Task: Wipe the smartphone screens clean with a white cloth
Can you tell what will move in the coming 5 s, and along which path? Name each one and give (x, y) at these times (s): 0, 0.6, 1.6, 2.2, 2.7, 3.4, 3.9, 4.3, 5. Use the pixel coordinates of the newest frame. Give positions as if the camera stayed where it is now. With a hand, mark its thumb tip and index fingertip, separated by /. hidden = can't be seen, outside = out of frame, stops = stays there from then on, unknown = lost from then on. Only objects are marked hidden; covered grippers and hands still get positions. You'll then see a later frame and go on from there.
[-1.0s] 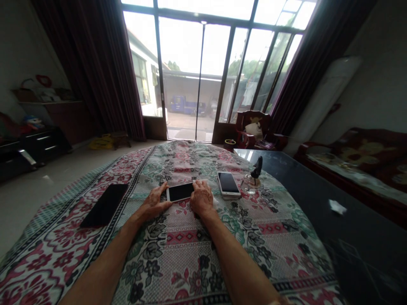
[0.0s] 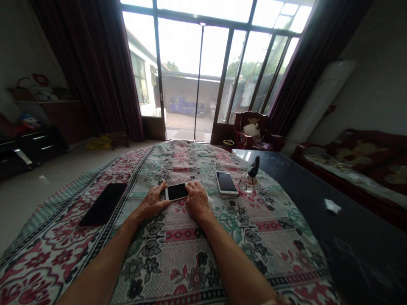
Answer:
right hand: (188, 194)/(184, 187) (186, 189)/(182, 185) (195, 188)/(190, 182) (194, 189)/(191, 183) (180, 198)/(175, 191) (194, 189)/(191, 186) (174, 202)/(170, 196) (192, 190)/(190, 184) (184, 196)/(177, 194)

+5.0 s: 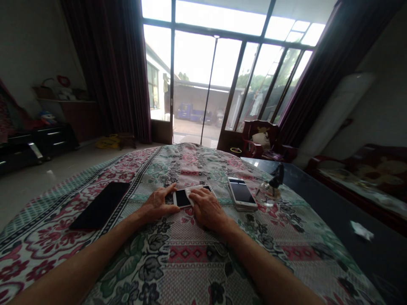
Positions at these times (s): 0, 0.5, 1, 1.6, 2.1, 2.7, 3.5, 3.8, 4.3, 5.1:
white cloth: (191, 192) (202, 191) (186, 193) (202, 185) (199, 186) (198, 193) (191, 196) (189, 197) (194, 182) (192, 202)
left hand: (178, 207)/(180, 185) (181, 207)/(179, 184) (186, 207)/(175, 179) (186, 208)/(183, 185) (185, 209)/(186, 202) (185, 210)/(186, 214) (184, 209)/(183, 217) stops
right hand: (194, 204)/(185, 200) (203, 196)/(197, 190) (187, 205)/(180, 204) (205, 193)/(199, 187) (201, 194)/(196, 188) (198, 203)/(191, 199) (187, 185)/(184, 186) (188, 207)/(183, 200) (194, 186)/(190, 183) (193, 213)/(184, 204)

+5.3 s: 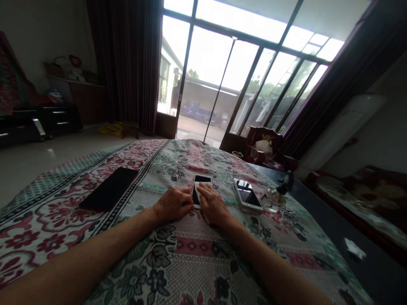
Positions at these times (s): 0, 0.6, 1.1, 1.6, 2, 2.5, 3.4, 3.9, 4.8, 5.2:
white cloth: (199, 187) (199, 181) (197, 191) (200, 176) (198, 192) (200, 176) (195, 182) (198, 180) (203, 176) (207, 194)
left hand: (194, 204)/(190, 211) (195, 204)/(192, 210) (197, 204)/(193, 210) (198, 203)/(193, 209) (198, 205)/(194, 210) (197, 203)/(193, 209) (197, 204)/(192, 210) (197, 204)/(192, 208) (197, 202)/(192, 207) (181, 188)/(186, 184)
right hand: (201, 195)/(193, 188) (202, 189)/(194, 184) (199, 197)/(191, 196) (203, 181)/(194, 178) (199, 205)/(196, 204) (202, 181)/(196, 179) (195, 189)/(193, 192) unknown

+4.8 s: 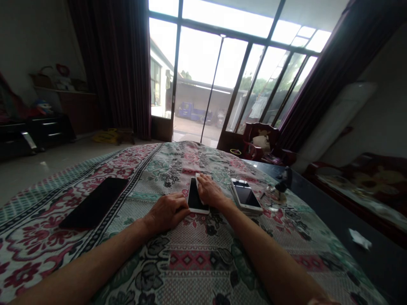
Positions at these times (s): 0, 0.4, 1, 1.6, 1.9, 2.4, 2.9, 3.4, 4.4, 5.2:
white smartphone: (196, 197) (192, 194) (190, 191) (187, 191) (194, 188) (189, 190) (193, 188) (187, 192) stops
white cloth: (198, 179) (203, 197) (204, 193) (194, 186) (186, 186) (185, 186) (184, 186) (195, 183) (202, 178) (203, 184)
left hand: (192, 209)/(187, 214) (175, 194)/(180, 189) (181, 205)/(179, 187) (178, 203)/(175, 188) stops
right hand: (199, 184)/(195, 180) (204, 184)/(206, 183) (204, 186)/(206, 185) (196, 192)/(189, 189) (183, 203)/(173, 198) (202, 187)/(196, 183) (178, 202)/(170, 199) (194, 189)/(188, 189) (197, 187)/(192, 183) (203, 189)/(197, 191)

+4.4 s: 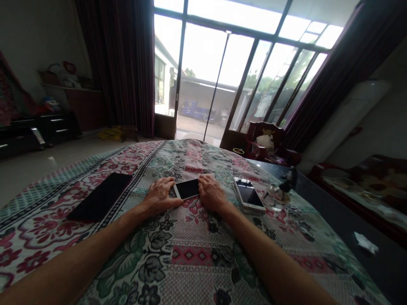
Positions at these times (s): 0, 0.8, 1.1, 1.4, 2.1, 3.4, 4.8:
white cloth: (205, 176) (205, 182) (199, 186) (193, 187) (199, 180) (207, 181) (210, 182)
right hand: (199, 185)/(194, 181) (206, 187)/(199, 189) (192, 198)/(185, 200) (190, 199)/(181, 201) (191, 193)/(185, 189) (194, 192)/(190, 188) (199, 191)/(194, 184)

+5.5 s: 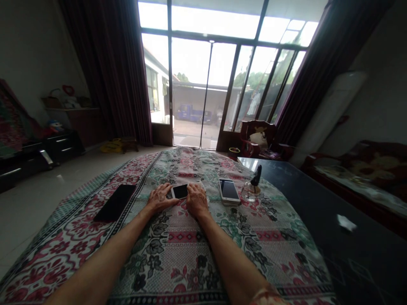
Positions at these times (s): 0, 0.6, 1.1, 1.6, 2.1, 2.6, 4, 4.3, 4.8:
white cloth: (198, 185) (196, 183) (196, 185) (192, 186) (196, 183) (194, 184) (197, 181) (184, 187) (198, 185)
right hand: (189, 193)/(186, 187) (191, 191)/(188, 186) (188, 192)/(185, 190) (185, 195)/(181, 191) (192, 193)/(189, 188) (186, 192)/(181, 190) (196, 187)/(191, 183) (180, 198)/(174, 196) (197, 190)/(195, 189)

